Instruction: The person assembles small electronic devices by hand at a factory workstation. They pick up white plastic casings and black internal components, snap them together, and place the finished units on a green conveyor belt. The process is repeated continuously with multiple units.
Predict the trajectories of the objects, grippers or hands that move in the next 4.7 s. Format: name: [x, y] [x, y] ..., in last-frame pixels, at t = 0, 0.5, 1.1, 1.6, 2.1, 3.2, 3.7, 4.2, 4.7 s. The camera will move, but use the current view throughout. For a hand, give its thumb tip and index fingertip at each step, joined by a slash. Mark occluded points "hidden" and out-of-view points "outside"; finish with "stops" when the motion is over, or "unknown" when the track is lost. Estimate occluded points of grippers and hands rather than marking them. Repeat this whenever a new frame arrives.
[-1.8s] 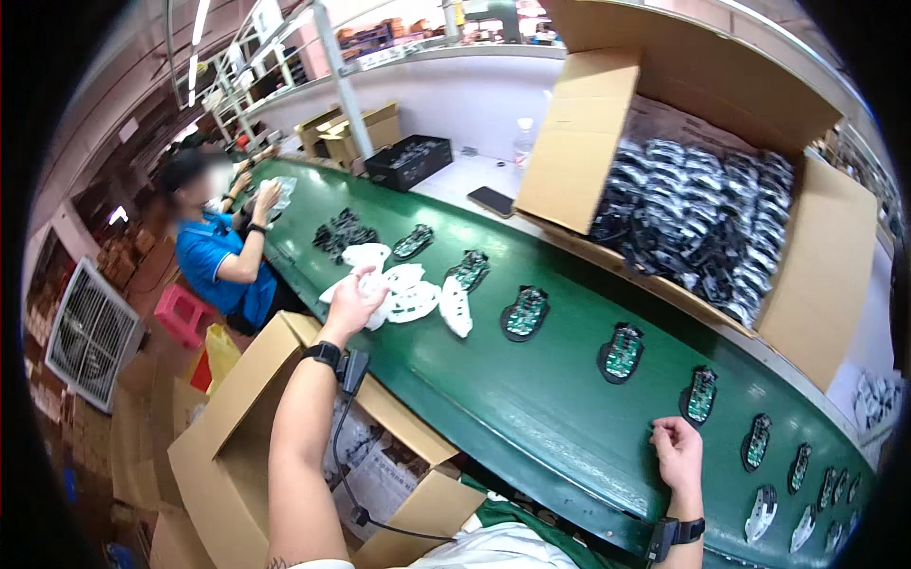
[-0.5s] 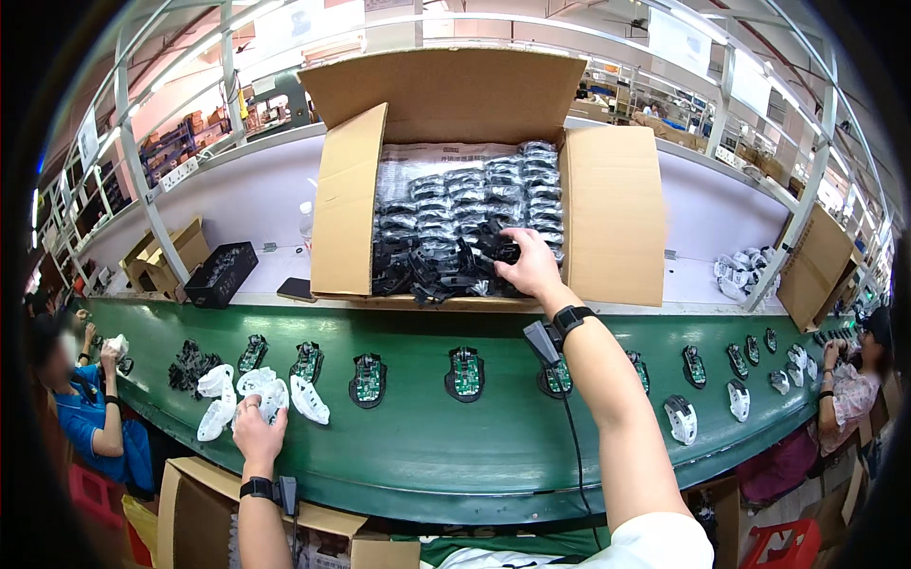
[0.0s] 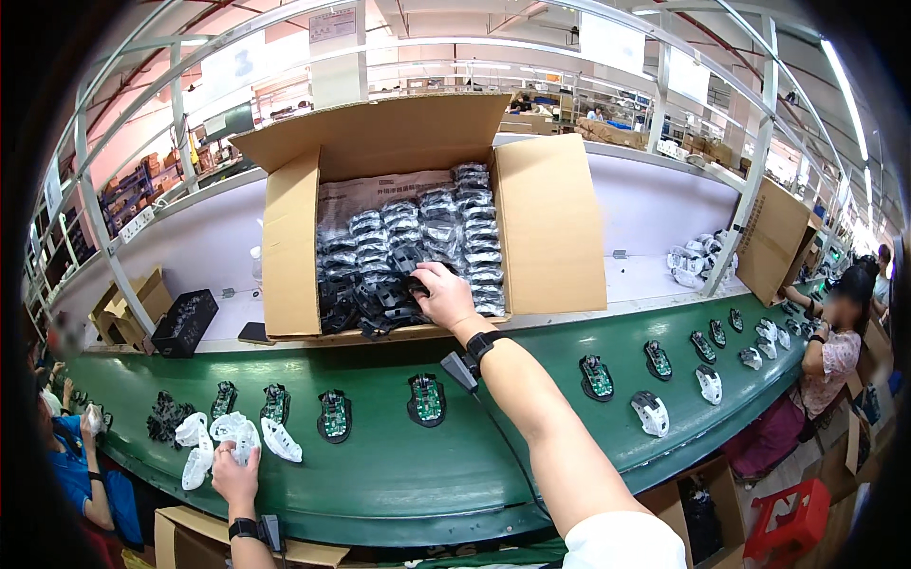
handful of black plastic parts: [423, 280] [449, 369] [437, 458] [437, 458] [437, 458] [437, 458] [451, 460] [472, 465] [459, 473]
handful of black plastic parts: hidden hidden [384, 307] [371, 304] [358, 359] [388, 463] [388, 463] [388, 463] [399, 468]
black plastic button piece: hidden hidden hidden hidden hidden hidden [500, 384] [501, 407] [472, 432]
left hand: [252, 452]/[232, 448] [247, 457]/[230, 444] [239, 453]/[223, 447] [241, 449]/[226, 446] [241, 449]/[225, 443] [242, 446]/[229, 440] [228, 446]/[209, 431] [280, 447]/[266, 423] [405, 503]/[376, 456]
right hand: [415, 293]/[412, 276] [441, 391]/[441, 367] [407, 360]/[411, 306] [375, 319]/[368, 286] [367, 373]/[350, 363] [427, 305]/[427, 287] [458, 480]/[442, 445] [510, 407]/[506, 401] [460, 517]/[444, 459]

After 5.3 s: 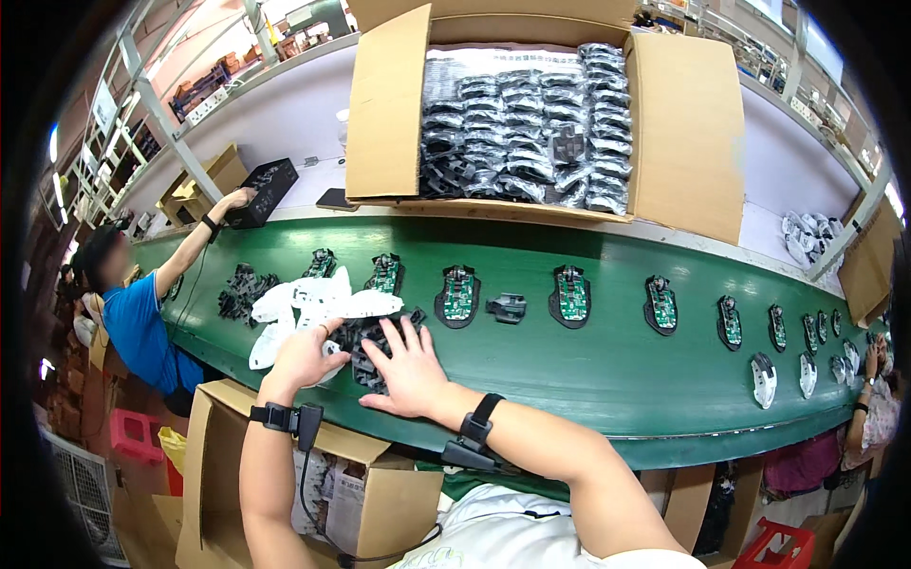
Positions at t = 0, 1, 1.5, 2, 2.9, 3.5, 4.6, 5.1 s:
white mouse shell: hidden [492, 337] [494, 347] [512, 362] [494, 377] [653, 338] stops
white mouse shell: hidden hidden hidden hidden [418, 302] [417, 305] [498, 346] [507, 348]
handful of black plastic parts: [382, 349] [406, 357] stops
handful of black plastic parts: [356, 344] [381, 349] stops
black plastic button piece: [507, 307] [548, 345] [527, 344] [534, 358] [519, 376] [661, 316] stops
black plastic button piece: hidden hidden hidden hidden hidden hidden [533, 364] [530, 342]
left hand: [347, 360]/[337, 322] [499, 355]/[490, 318] [501, 366]/[489, 325] [507, 374]/[496, 338] [500, 378]/[503, 362] [425, 316]/[397, 288] [505, 376]/[489, 321] [500, 375]/[498, 334]
right hand: [365, 400]/[368, 340] [556, 348]/[559, 315] [519, 371]/[524, 319] [492, 386]/[496, 350] [512, 397]/[510, 376] [549, 355]/[552, 324] [536, 382]/[526, 345] [526, 351]/[533, 324]

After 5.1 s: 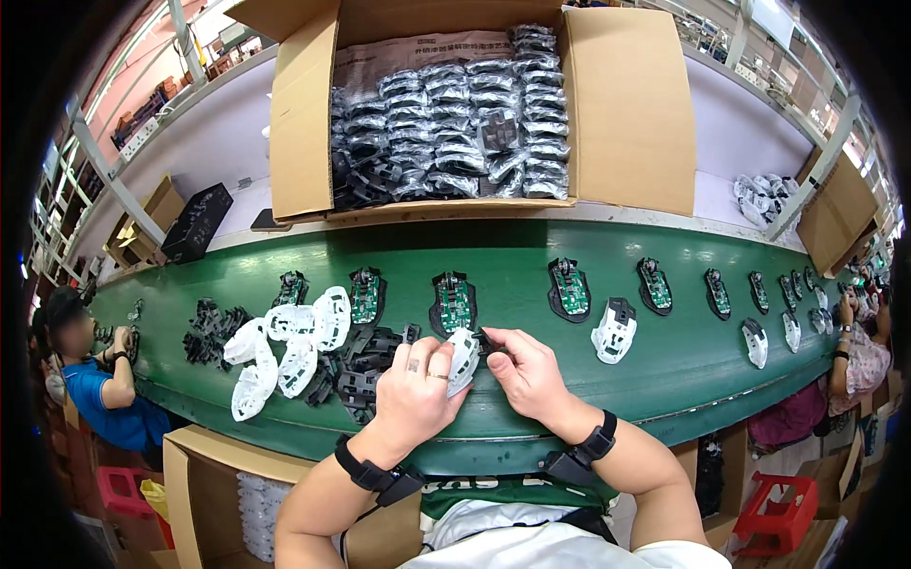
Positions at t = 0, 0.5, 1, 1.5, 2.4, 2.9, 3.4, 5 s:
white mouse shell: [461, 360] [471, 376] [477, 364] [450, 404] [626, 312] stops
white mouse shell: [330, 317] [330, 317] [330, 317] [330, 317] [349, 281] [458, 353] [469, 359] [468, 385]
black plastic button piece: [487, 344] [487, 365] [495, 370] [470, 406] [603, 299] stops
black plastic button piece: hidden hidden hidden hidden [433, 337] [553, 358] [491, 393] [500, 388]
left hand: [460, 386]/[450, 346] [477, 402]/[469, 360] [467, 398]/[470, 328] [456, 400]/[461, 376] [365, 305]/[354, 290] [441, 376]/[424, 364] [469, 387]/[455, 362] [489, 407]/[463, 346]
right hand: [482, 361]/[486, 329] [466, 388]/[458, 357] [457, 391]/[473, 342] [471, 427]/[469, 402] [444, 354]/[445, 344] [558, 355]/[564, 334] [513, 363]/[518, 339] [496, 416]/[492, 362]

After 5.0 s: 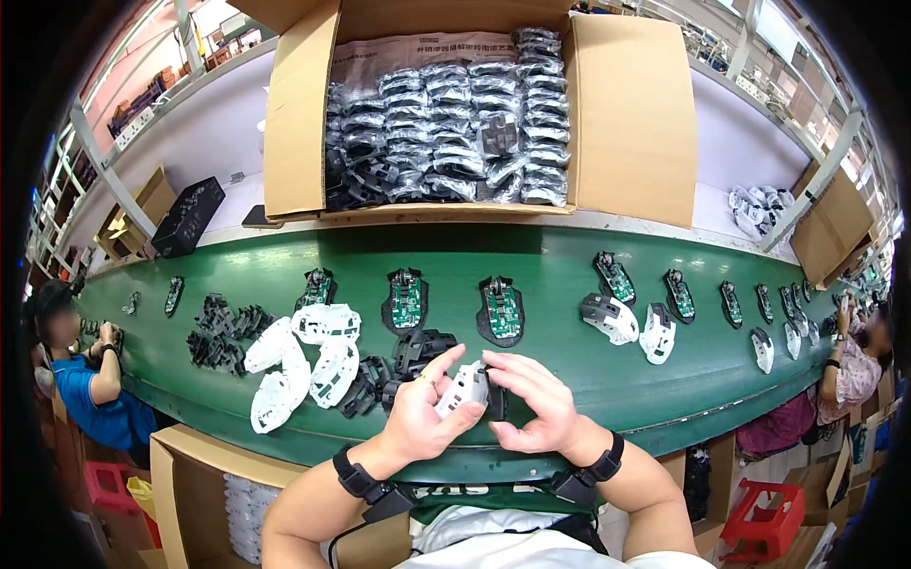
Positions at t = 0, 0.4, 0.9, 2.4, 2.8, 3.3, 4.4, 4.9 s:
white mouse shell: [463, 391] [464, 410] [463, 411] [644, 369] stops
white mouse shell: hidden hidden hidden [450, 361] [475, 383] [430, 413] [593, 385] [601, 391]
white mouse shell: [326, 323] [326, 323] [326, 323] [326, 323] [326, 323] [326, 323] [372, 314] [375, 297]
black plastic button piece: [494, 394] [484, 400] [474, 418] [608, 357] stops
black plastic button piece: hidden hidden hidden [520, 373] [496, 371] [489, 392] [584, 359] [608, 358]
left hand: [482, 412]/[456, 350] [499, 442]/[473, 361] [464, 413]/[465, 398] [429, 378]/[407, 327] [471, 396]/[450, 360] [500, 414]/[476, 372] [388, 335]/[377, 301] [396, 320]/[391, 303]
right hand: [489, 422]/[486, 368] [475, 429]/[471, 374] [478, 428]/[476, 397] [502, 398]/[498, 351] [480, 417]/[489, 342] [486, 417]/[480, 372] [581, 334]/[587, 327] [457, 369]/[473, 337]

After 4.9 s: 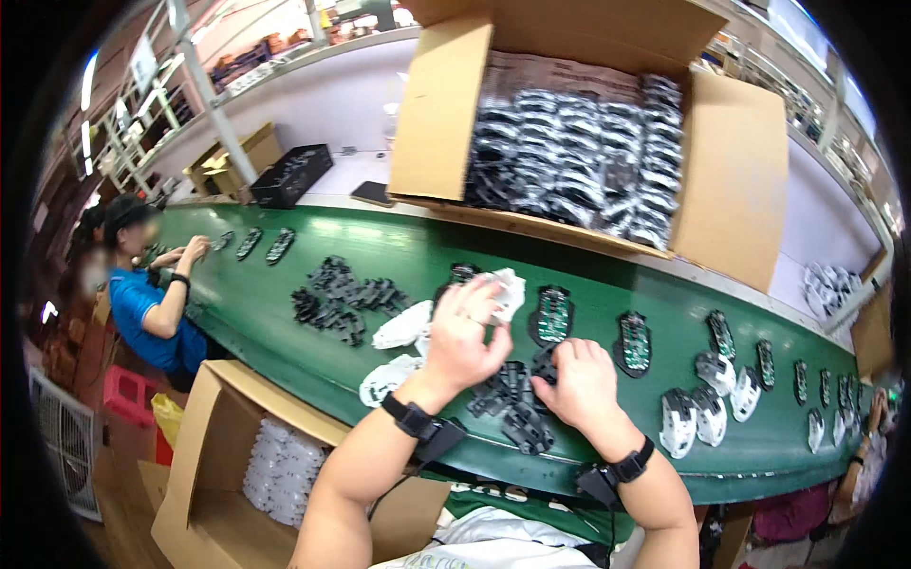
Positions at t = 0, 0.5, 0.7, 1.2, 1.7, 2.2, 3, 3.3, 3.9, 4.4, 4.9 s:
white mouse shell: [497, 296] [515, 334] [512, 348] [539, 378] [544, 380] [522, 374] [546, 390] [539, 382] [702, 393] stops
white mouse shell: [389, 381] [389, 381] [389, 381] [389, 381] [389, 381] [389, 381] [389, 381] [389, 381] [442, 383] [396, 338] [454, 315]
white mouse shell: [403, 326] [403, 326] [403, 326] [403, 326] [403, 326] [403, 326] [403, 326] [403, 326] [403, 326] [431, 308] hidden
black plastic button piece: [547, 366] [547, 350] [590, 352] [557, 371] [561, 380] [537, 373] [541, 410] [542, 397] [702, 376] stops
left hand: [496, 324]/[496, 307] [524, 356]/[514, 321] [522, 358]/[514, 318] [539, 398]/[540, 351] [529, 390]/[538, 351] [537, 393]/[532, 343] [528, 414]/[534, 376] [527, 390]/[532, 366] [445, 415]/[451, 352] [391, 361]/[388, 312] [424, 285]/[457, 273]
right hand: [536, 385]/[559, 358] [541, 362]/[552, 349] [570, 348]/[578, 338] [544, 386]/[558, 344] [546, 413]/[555, 350] [522, 419]/[543, 354] [536, 417]/[546, 380] [543, 410]/[546, 394] [593, 439]/[624, 377] [530, 458]/[542, 410] [488, 406]/[498, 366]

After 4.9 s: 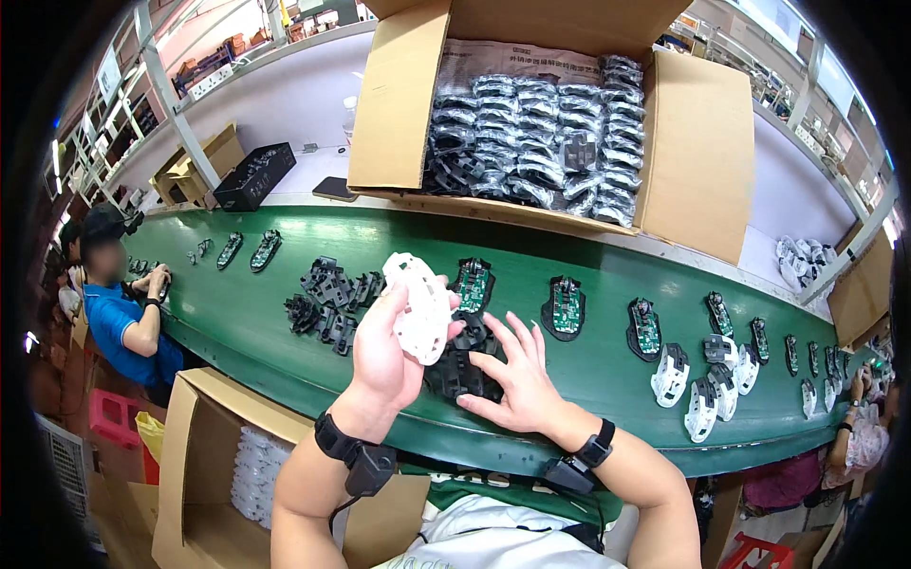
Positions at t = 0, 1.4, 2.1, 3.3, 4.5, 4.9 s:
white mouse shell: [419, 309] [502, 371] [520, 377] [641, 377] stops
white mouse shell: [450, 335] [450, 335] [450, 335] [492, 310] [522, 350] [529, 353]
black plastic button piece: hidden [525, 363] [528, 395] [639, 356] stops
black plastic button piece: hidden hidden hidden [554, 376] [538, 356] [541, 360]
left hand: [388, 280]/[422, 266] [514, 386]/[507, 354] [519, 391]/[520, 354] [472, 330]/[470, 321] [505, 368]/[499, 357] [502, 372]/[496, 359]
right hand: [465, 401]/[471, 359] [515, 398]/[529, 342] [527, 393]/[535, 356] [548, 379]/[559, 350] [518, 389]/[547, 331] [531, 386]/[557, 327]

